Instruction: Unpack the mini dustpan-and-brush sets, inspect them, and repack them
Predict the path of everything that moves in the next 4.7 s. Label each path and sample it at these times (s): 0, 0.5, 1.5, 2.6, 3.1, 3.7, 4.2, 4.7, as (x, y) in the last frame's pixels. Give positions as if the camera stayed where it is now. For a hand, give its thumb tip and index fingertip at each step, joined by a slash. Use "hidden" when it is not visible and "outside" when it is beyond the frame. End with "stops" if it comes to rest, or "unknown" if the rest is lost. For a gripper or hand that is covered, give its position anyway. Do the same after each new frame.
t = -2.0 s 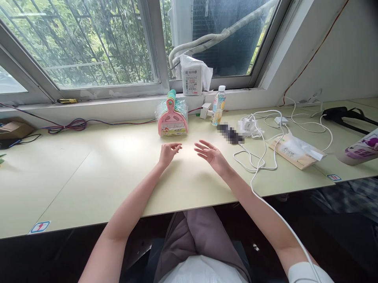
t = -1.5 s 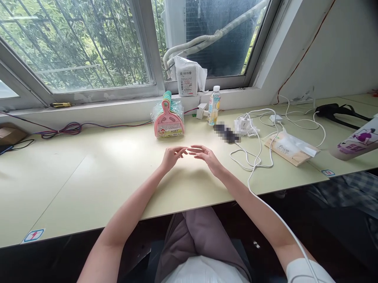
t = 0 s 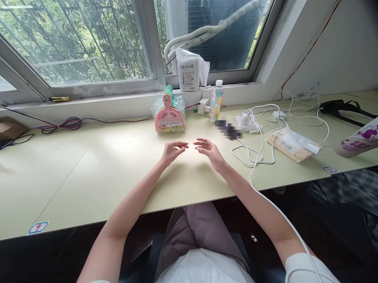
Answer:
left hand: (187, 148)/(189, 144) (188, 157)/(181, 166) (177, 254)/(179, 232) (192, 149)/(195, 148) (189, 149)/(193, 149) (182, 144)/(185, 145) (165, 137)/(169, 139) (134, 138)/(138, 137)
right hand: (198, 148)/(196, 140) (202, 144)/(201, 143) (204, 145)/(202, 139) (199, 149)/(194, 145) (197, 153)/(191, 148) (202, 148)/(196, 142) (200, 150)/(194, 146) (184, 127)/(186, 123)

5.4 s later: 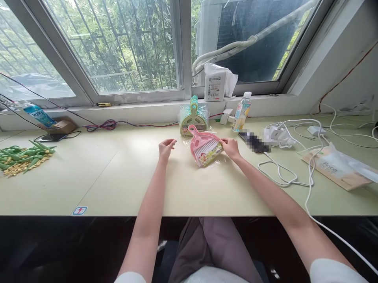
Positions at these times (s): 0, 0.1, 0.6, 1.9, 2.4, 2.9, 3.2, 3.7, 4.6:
pink mini dustpan: (205, 147) (209, 154) (208, 157) (206, 147) (212, 149) (225, 142) (213, 146) (200, 149) (215, 165)
pink mini brush with white bristles: (201, 143) (205, 150) (204, 153) (202, 143) (207, 148) (220, 139) (208, 143) (195, 147) (211, 161)
clear plastic bag: (204, 148) (208, 155) (207, 159) (203, 146) (203, 146) (177, 145) (162, 144) stops
colorful printed label card: (210, 155) (215, 163) (214, 166) (214, 153) (224, 153) (234, 147) (225, 151) (248, 136) (279, 150)
left hand: (177, 141)/(175, 140) (178, 141)/(178, 140) (182, 140)/(185, 143) (193, 148)/(193, 142) (196, 148)/(199, 149) unknown
right hand: (220, 141)/(218, 142) (223, 146)/(221, 147) (221, 150)/(220, 150) (218, 146)/(218, 152) (220, 147)/(220, 145) (233, 141)/(233, 140) (225, 145)/(223, 143) (253, 140)/(245, 138) (209, 154)/(212, 156)

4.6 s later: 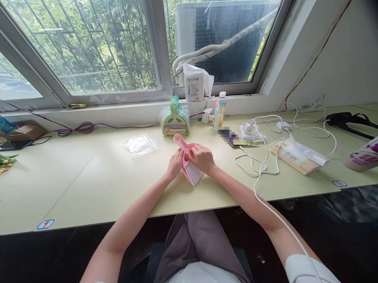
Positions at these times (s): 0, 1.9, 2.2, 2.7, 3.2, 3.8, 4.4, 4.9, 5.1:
pink mini dustpan: (191, 163) (168, 151) (177, 161) (178, 161) (185, 163) (199, 166) stops
pink mini brush with white bristles: (188, 159) (231, 135) (209, 150) (211, 156) (207, 153) (195, 163) stops
left hand: (184, 149)/(189, 150) (161, 144)/(163, 149) (168, 150)/(165, 158) (164, 148)/(163, 154) (173, 151)/(170, 160) (180, 155)/(182, 148) (180, 157)/(185, 157) unknown
right hand: (189, 153)/(192, 154) (225, 129)/(220, 132) (209, 145)/(212, 146) (207, 151)/(212, 149) (205, 150)/(208, 149) (193, 159)/(196, 159) (192, 159)/(194, 160) stops

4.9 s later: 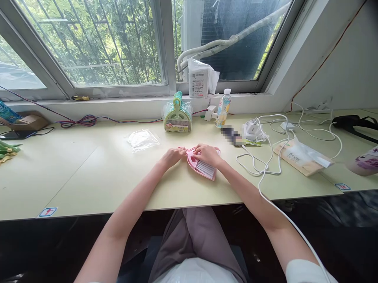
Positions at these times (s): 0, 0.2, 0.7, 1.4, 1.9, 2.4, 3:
pink mini dustpan: (201, 162) (202, 165) (202, 165) (203, 161) (199, 154) (182, 143) (184, 144)
pink mini brush with white bristles: (197, 160) (197, 161) (197, 162) (199, 160) (198, 148) (178, 139) (181, 140)
colorful printed label card: (249, 143) (249, 143) (249, 143) (249, 143) (249, 143) (247, 141) (246, 125)
right hand: (193, 155)/(194, 157) (193, 156)/(195, 158) (194, 157)/(197, 159) (196, 157)/(194, 158) (200, 142)/(202, 135) (245, 140)/(248, 140) (246, 127)/(245, 125)

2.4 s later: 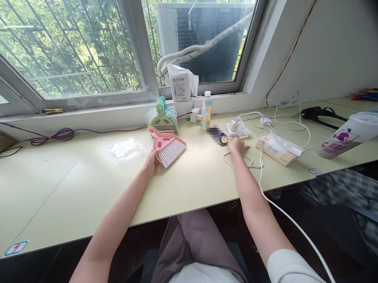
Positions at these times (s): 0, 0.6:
colorful printed label card: (232, 139) (228, 124)
right hand: (229, 138)/(232, 138) (227, 126)/(227, 125)

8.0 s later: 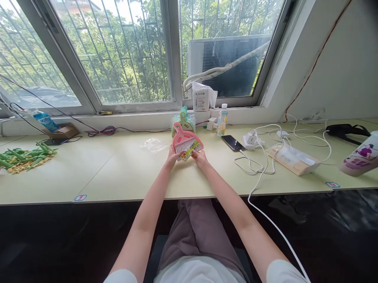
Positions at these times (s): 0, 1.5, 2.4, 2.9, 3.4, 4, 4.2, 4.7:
pink mini dustpan: (186, 143) (186, 146) (188, 148) (189, 149) (188, 152) (185, 153) (186, 150) (188, 145)
pink mini brush with white bristles: (183, 139) (182, 143) (184, 146) (184, 146) (184, 151) (180, 152) (182, 147) (184, 143)
clear plastic bag: (154, 145) (154, 145) (160, 148) (163, 153) (155, 152) (159, 145) (167, 140) (173, 136)
left hand: (185, 150)/(178, 142) (173, 142)/(173, 141) (171, 155)/(173, 152) (173, 156)/(176, 154) (165, 156)/(168, 151) (163, 149)/(165, 143) (165, 149)/(169, 143) (175, 145)/(167, 136)

